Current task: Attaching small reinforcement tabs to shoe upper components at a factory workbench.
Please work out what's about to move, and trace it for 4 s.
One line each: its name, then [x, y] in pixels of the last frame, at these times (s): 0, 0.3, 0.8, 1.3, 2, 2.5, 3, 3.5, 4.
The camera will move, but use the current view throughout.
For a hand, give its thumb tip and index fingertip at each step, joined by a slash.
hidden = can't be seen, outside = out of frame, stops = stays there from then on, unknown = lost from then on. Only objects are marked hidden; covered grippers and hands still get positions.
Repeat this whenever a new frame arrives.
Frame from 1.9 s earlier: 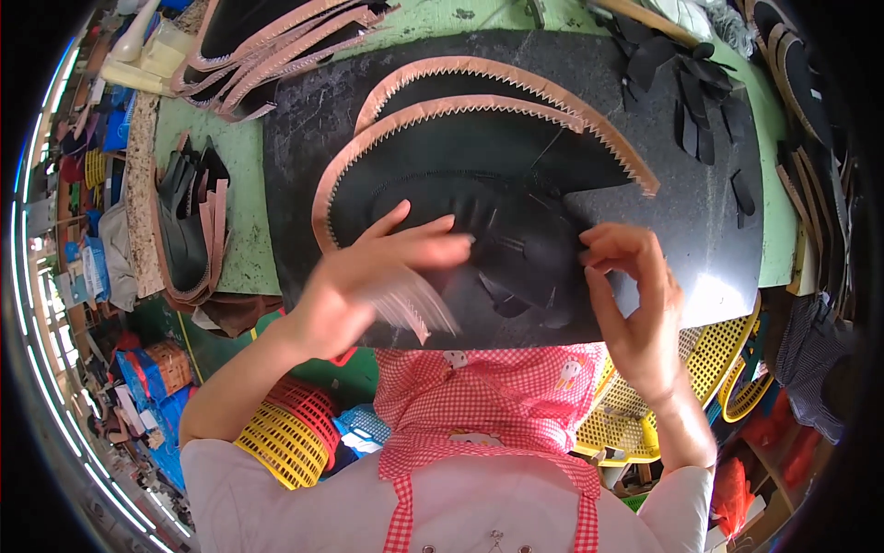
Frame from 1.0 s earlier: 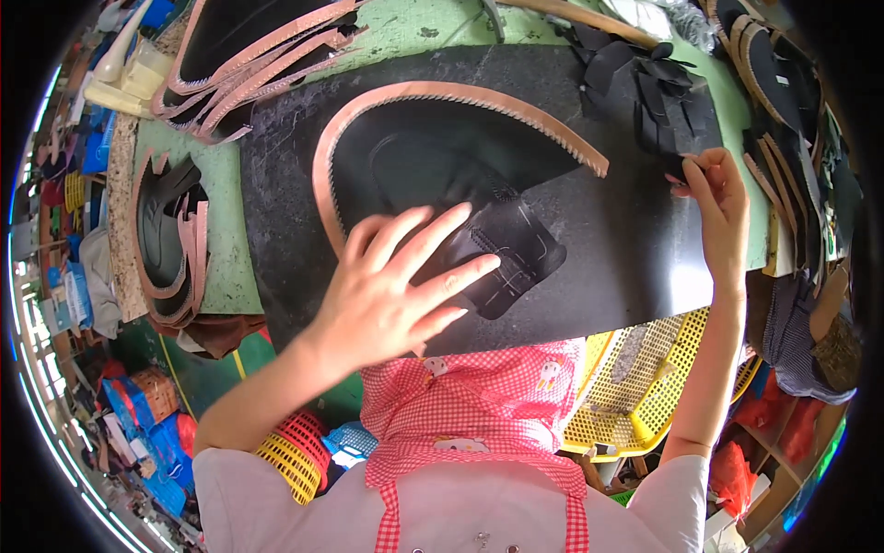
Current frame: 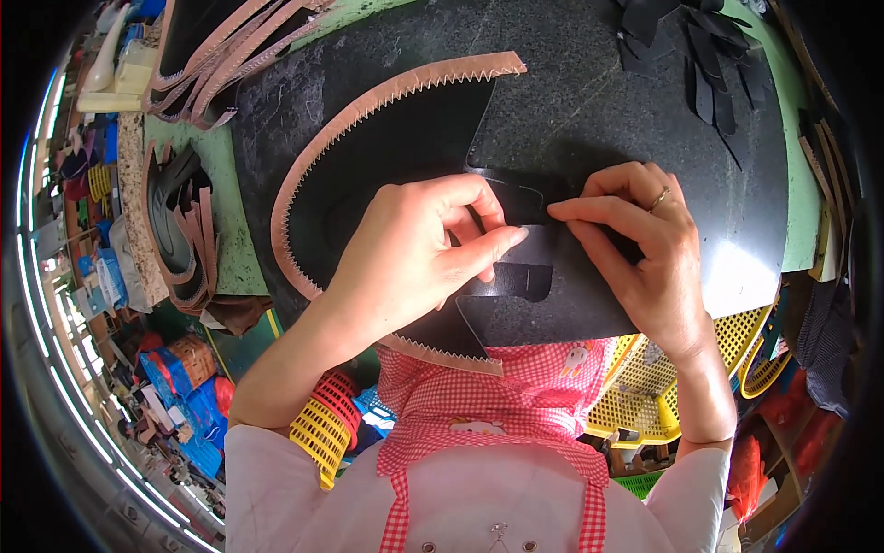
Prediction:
black shoe upper with pink trim: [387, 173] [387, 173] [387, 173] [401, 236] [171, 228] stops
black shoe upper with pink trim: hidden hidden hidden hidden [188, 8] outside [204, 70] [413, 151] [413, 151]
small black reinforcement tab: [529, 246] [527, 244] [509, 241] hidden hidden hidden hidden hidden hidden
small black reinforcement tab: hidden hidden hidden hidden hidden [718, 111] [695, 144] [558, 200] [548, 217]
left hand: [511, 236]/[492, 239] [514, 236]/[494, 238] [501, 240]/[463, 229] [401, 351]/[421, 310] [253, 17]/outside [234, 27]/[231, 25] [143, 193]/[133, 172] [559, 230]/[544, 224] [535, 253]/[518, 243]
right hand: [584, 233]/[569, 211] [584, 233]/[569, 211] [568, 246]/[560, 228] [653, 164]/[639, 142] [717, 133]/[718, 88] [711, 128]/[723, 155] [693, 161]/[698, 149] [609, 230]/[606, 206] [648, 231]/[656, 209]

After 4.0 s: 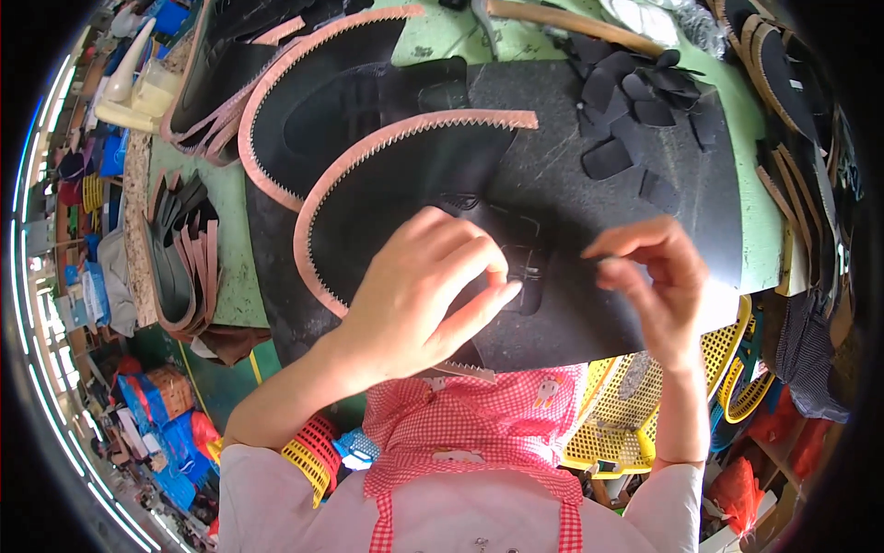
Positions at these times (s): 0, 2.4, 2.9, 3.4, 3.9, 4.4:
black shoe upper with pink trim: [394, 207] [409, 298] [182, 253] stops
black shoe upper with pink trim: [338, 111] [338, 111] [338, 111] [377, 194] [382, 226] [382, 226]
small black reinforcement tab: [659, 191] hidden [661, 199] [662, 239] [506, 289] [509, 280]
left hand: [503, 292]/[490, 285] [373, 374]/[409, 356] [304, 296]/[275, 217] [455, 384]/[470, 293] [492, 282]/[470, 286] [494, 274]/[477, 276]
right hand: [600, 269]/[606, 250] [565, 283]/[539, 268] [667, 210]/[666, 191] [652, 250]/[661, 218] [545, 274]/[533, 239] [569, 270]/[544, 250]

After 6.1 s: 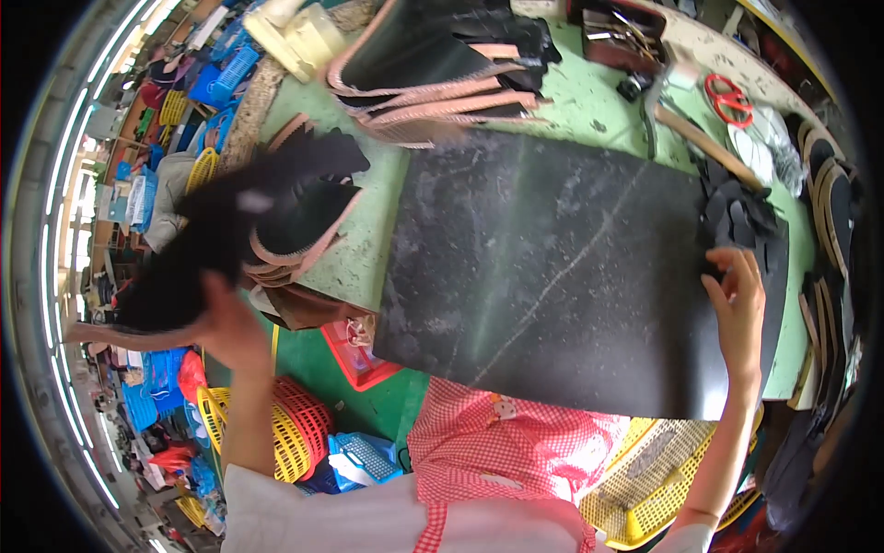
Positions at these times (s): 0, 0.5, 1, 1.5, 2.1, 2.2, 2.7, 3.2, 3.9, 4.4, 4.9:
black shoe upper with pink trim: [221, 235] [266, 199] [266, 199] [266, 199] [266, 199] [266, 199] [266, 199] [266, 199] [266, 199] [266, 199] hidden
black shoe upper with pink trim: hidden [412, 35] [506, 249] [524, 160] [533, 278] [528, 281] [532, 250] [532, 250] [532, 250] [535, 275] [234, 181]
black shoe upper with pink trim: hidden hidden [531, 138] [593, 164] stops
black shoe upper with pink trim: hidden hidden [527, 111] [551, 131] [581, 158] stops
small black reinforcement tab: hidden [702, 294] [711, 293] [710, 280] [708, 262] [691, 294] [610, 338] [607, 334] [604, 325] [605, 326] hidden
left hand: [212, 286]/[196, 257] [416, 65]/[411, 31] [479, 327]/[521, 322] [506, 172]/[514, 176] [493, 385]/[535, 372] [488, 427]/[531, 385] [599, 330]/[588, 330] [601, 326]/[589, 322] [604, 326]/[589, 314] [511, 415]/[571, 357] [218, 283]/[205, 254]
right hand: [709, 285]/[715, 256] [703, 287]/[708, 278] [717, 304]/[715, 294] [622, 260]/[629, 252] [712, 256]/[709, 242] [705, 290]/[706, 267] [656, 320]/[651, 305] [651, 326]/[645, 308] [635, 331]/[640, 309] [651, 328]/[647, 314] [719, 298]/[728, 273]

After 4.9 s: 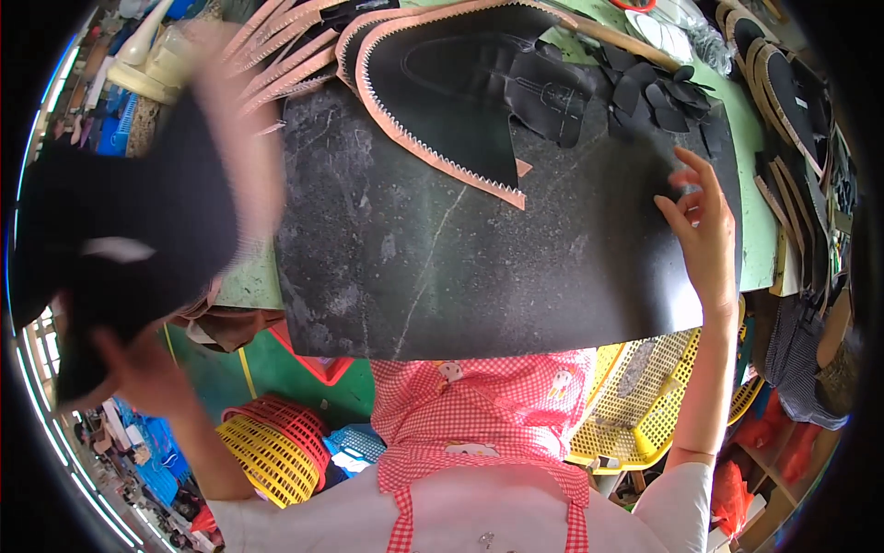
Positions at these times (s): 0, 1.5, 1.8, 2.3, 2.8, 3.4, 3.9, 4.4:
black shoe upper with pink trim: [138, 228] [204, 208] stops
black shoe upper with pink trim: [463, 90] [436, 58] [433, 188] [420, 191] [420, 191] [420, 191] [420, 191] [242, 231]
small black reinforcement tab: hidden [473, 161] [580, 102] [552, 261] [525, 259] [515, 256] [500, 258] hidden
left hand: [151, 331]/[131, 308] [375, 53]/[390, 42] [378, 324]/[412, 293] [540, 262]/[522, 270] [515, 260]/[498, 267] [517, 260]/[499, 265] [445, 333]/[457, 264] [196, 328]/[174, 303]
right hand: [663, 198]/[667, 169] [493, 183]/[483, 163] [593, 124]/[580, 115] [587, 270]/[560, 235] [567, 244]/[559, 231] [561, 255]/[558, 234] [559, 272]/[530, 255] [640, 106]/[639, 79]

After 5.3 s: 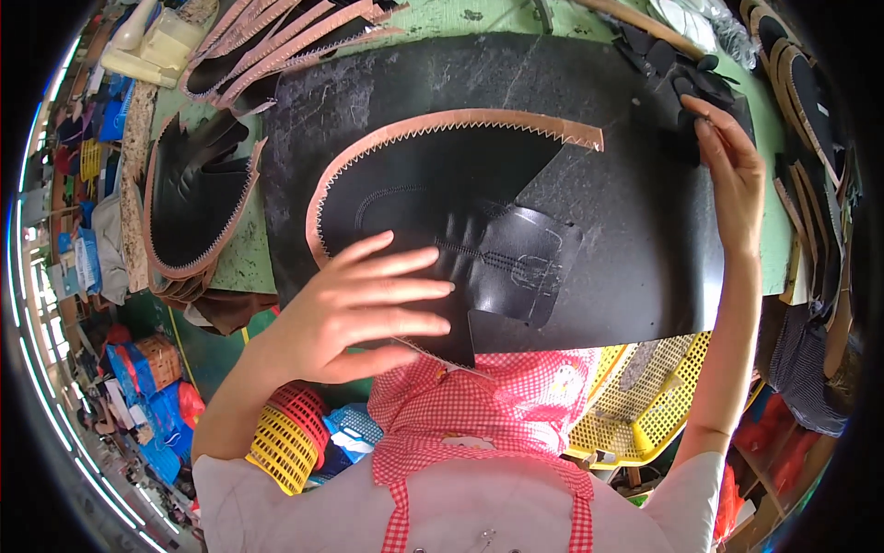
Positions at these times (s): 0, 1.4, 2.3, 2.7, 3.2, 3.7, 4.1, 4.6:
black shoe upper with pink trim: [435, 228] [427, 202] [427, 202] [171, 219] [188, 213] stops
black shoe upper with pink trim: hidden hidden hidden hidden outside [325, 5] outside [431, 158]
bunch of black shoe uppers: hidden hidden hidden hidden [288, 23] [326, 92] [317, 72] [317, 72]
small black reinforcement tab: [689, 138] [531, 286] [508, 273] hidden hidden hidden hidden hidden
small black reinforcement tab: hidden hidden hidden hidden [661, 193] [663, 186] [667, 185] [689, 174]
left hand: [411, 354]/[441, 329] [515, 279]/[497, 284] [435, 358]/[463, 293] [147, 330]/[149, 288] [251, 39]/outside [381, 126]/[390, 42] [377, 64]/[385, 30] [383, 298]/[372, 288]
right hand: [694, 127]/[681, 108] [585, 270]/[568, 251] [565, 292]/[546, 273] [646, 194]/[654, 146] [639, 192]/[653, 180] [647, 207]/[657, 189] [653, 198]/[658, 187] [691, 189]/[693, 170]

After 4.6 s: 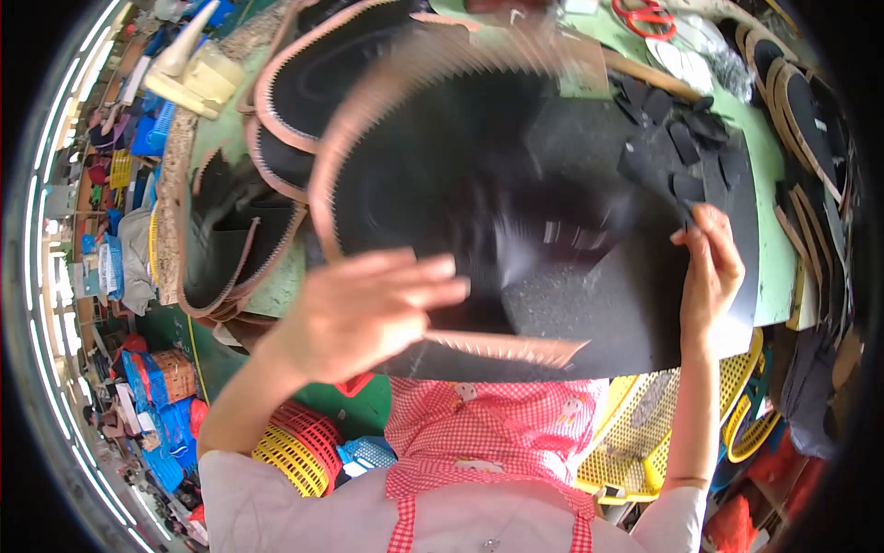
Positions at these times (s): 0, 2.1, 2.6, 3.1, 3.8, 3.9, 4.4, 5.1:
black shoe upper with pink trim: [456, 207] [469, 231] [469, 231] [469, 231] [469, 231] [469, 231] [324, 182] [218, 203]
black shoe upper with pink trim: [331, 62] [331, 62] [331, 62] [331, 62] [331, 62] [331, 62] [317, 57] [296, 50]
small black reinforcement tab: [687, 214] [544, 290] [550, 283] [557, 287] [543, 296] [543, 296] hidden hidden
left hand: [410, 326]/[401, 317] [407, 208]/[379, 145] [523, 311]/[535, 250] [522, 316]/[535, 276] [513, 312]/[530, 290] [475, 255]/[484, 220] [201, 203]/[188, 198] [313, 56]/[333, 37]
right hand: [690, 229]/[691, 210] [597, 308]/[565, 287] [573, 291]/[566, 270] [578, 303]/[578, 272] [579, 328]/[561, 295] [583, 329]/[562, 299] [647, 265]/[643, 240] [676, 235]/[667, 218]

